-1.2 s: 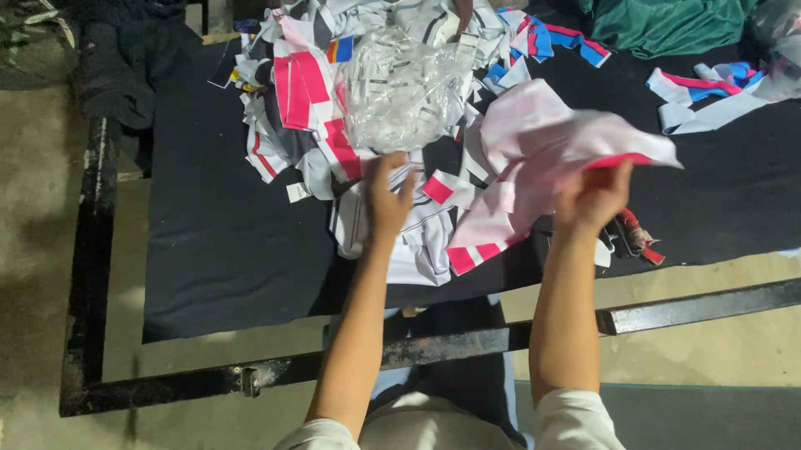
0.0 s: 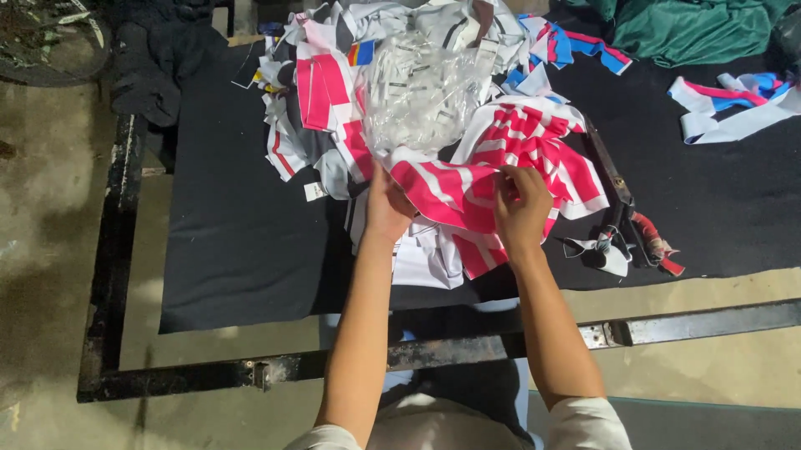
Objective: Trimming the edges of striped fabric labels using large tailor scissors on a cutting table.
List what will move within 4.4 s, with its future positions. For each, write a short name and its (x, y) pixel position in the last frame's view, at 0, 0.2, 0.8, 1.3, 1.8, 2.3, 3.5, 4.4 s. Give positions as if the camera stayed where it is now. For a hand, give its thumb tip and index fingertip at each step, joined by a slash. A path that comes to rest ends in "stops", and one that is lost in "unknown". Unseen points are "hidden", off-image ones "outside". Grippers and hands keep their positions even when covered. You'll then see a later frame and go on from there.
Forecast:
pink and white striped fabric: (513, 175) (513, 173) (512, 172) (503, 179) (491, 178) (491, 181) (486, 177) (491, 175)
large tailor scissors: (622, 206) (622, 206) (622, 206) (622, 205) (616, 206) (606, 218) (477, 281) (467, 283)
left hand: (380, 153)/(409, 154) (403, 160)/(408, 163) (407, 161)/(437, 166) (400, 165)/(404, 156) (385, 158)/(376, 192) (383, 161)/(387, 157) (401, 166)/(399, 155) (390, 160)/(397, 153)
right hand: (496, 174)/(497, 168) (486, 179)/(486, 173) (493, 178)/(497, 170) (610, 232)/(627, 233) (622, 252)/(642, 242) (595, 251)/(610, 252) (512, 346)/(503, 335) (496, 331)/(486, 332)

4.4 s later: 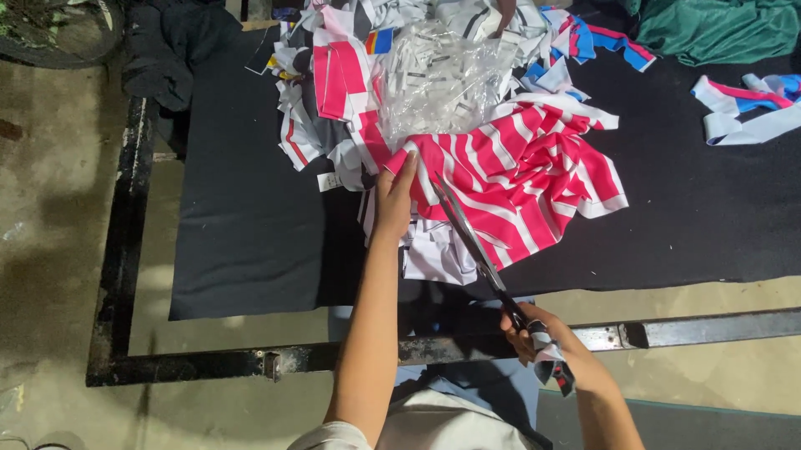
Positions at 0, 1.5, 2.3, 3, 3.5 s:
large tailor scissors: (498, 285) (504, 274) (497, 269) stops
left hand: (412, 155)/(418, 148) (434, 171)/(437, 163) (450, 200)/(440, 164) (444, 200)/(437, 163) (440, 195)/(436, 164)
right hand: (516, 334)/(504, 334) (517, 320)/(507, 319) (513, 313)/(505, 321) (508, 302)/(505, 314) (508, 307)/(514, 313)

